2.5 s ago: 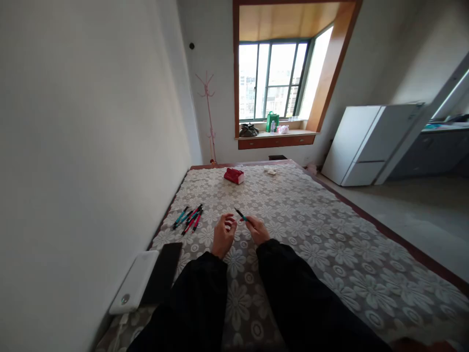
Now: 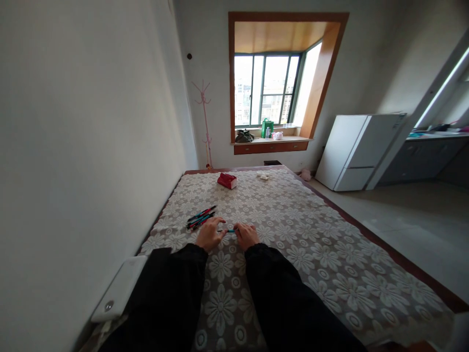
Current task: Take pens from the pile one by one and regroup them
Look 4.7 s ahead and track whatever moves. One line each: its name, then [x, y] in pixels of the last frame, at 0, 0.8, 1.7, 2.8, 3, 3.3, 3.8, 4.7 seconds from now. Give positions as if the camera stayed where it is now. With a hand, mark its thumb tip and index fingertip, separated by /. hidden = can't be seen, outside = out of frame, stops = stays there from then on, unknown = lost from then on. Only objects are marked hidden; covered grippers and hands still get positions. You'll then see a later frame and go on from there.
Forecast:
left hand: [224, 230]/[226, 224] [223, 234]/[225, 241] [227, 237]/[227, 232] [226, 233]/[226, 238] [228, 239]/[229, 231] [226, 235]/[226, 239] [218, 230]/[220, 229] [217, 233]/[220, 229]

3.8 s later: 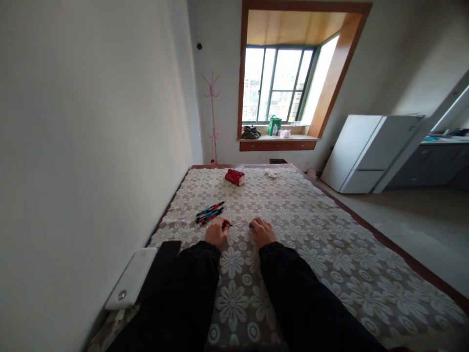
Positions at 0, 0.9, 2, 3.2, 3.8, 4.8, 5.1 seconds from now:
teal pen: [251, 226] [249, 229] [246, 224] [247, 226] [248, 229] [246, 237] [246, 237]
left hand: [228, 226]/[230, 225] [228, 229]/[230, 226] [233, 234]/[235, 233] [237, 237]/[239, 235] stops
right hand: [253, 229]/[250, 227] [251, 228]/[249, 228] [248, 235]/[247, 233] [253, 229]/[248, 224] [254, 227]/[249, 227] [247, 239]/[244, 237] [246, 237]/[242, 236]

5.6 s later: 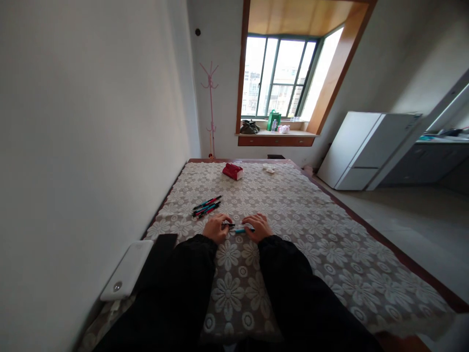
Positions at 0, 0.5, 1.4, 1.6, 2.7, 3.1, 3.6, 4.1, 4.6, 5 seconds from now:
teal pen: [242, 231] [243, 230] [243, 231] [243, 232] [243, 231] [248, 218] [250, 222] [250, 220] [246, 226] [245, 225]
right hand: [246, 228]/[241, 226] [242, 231]/[239, 228] [244, 233]/[241, 231] [244, 231]/[242, 227] [243, 234]/[243, 231] [252, 221]/[250, 221] [253, 222]/[250, 221] [252, 222]/[247, 221] [247, 228]/[243, 225] [246, 228]/[242, 226]

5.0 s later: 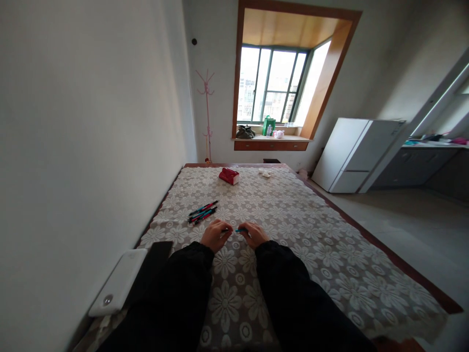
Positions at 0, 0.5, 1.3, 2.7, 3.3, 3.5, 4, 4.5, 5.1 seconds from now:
teal pen: [241, 230] [241, 229] [240, 230] [239, 231] [239, 229] [239, 229] [248, 224] [249, 226] [244, 233]
right hand: [242, 233]/[239, 230] [242, 231]/[239, 229] [241, 232]/[238, 230] [239, 233]/[236, 231] [240, 232]/[236, 230] [241, 232]/[236, 229] [246, 223]/[243, 222] [246, 224]/[244, 225] [236, 237]/[241, 235]

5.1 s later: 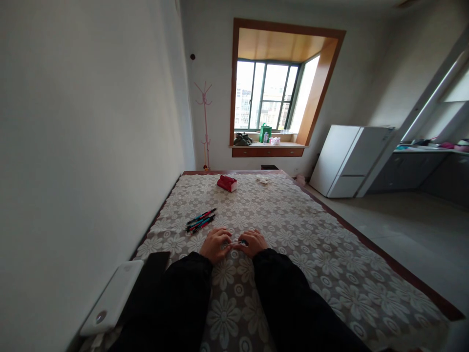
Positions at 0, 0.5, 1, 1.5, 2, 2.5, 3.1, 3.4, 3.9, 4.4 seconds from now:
teal pen: [243, 242] [243, 239] [242, 241] [243, 239] [241, 242] [239, 240] [251, 224] [253, 225] [243, 232] [242, 235]
thin white pen refill: [236, 244] [234, 242] [237, 251] [235, 248] [235, 248] [234, 249] [238, 248] [237, 248] [231, 233] [232, 236]
left hand: [231, 247]/[232, 246] [231, 244]/[232, 241] [229, 252]/[232, 249] [230, 250]/[231, 247] [233, 244]/[234, 243] [232, 243]/[233, 242] [232, 252]/[235, 247] [231, 249]/[232, 248] [226, 236]/[228, 236] [227, 238]/[229, 237]
right hand: [234, 246]/[239, 243] [242, 241]/[239, 236] [239, 242]/[237, 237] [239, 242]/[238, 242] [236, 243]/[236, 241] [239, 242]/[236, 241] [251, 226]/[249, 220] [255, 223]/[259, 220] [243, 233]/[239, 233] [241, 236]/[238, 235]

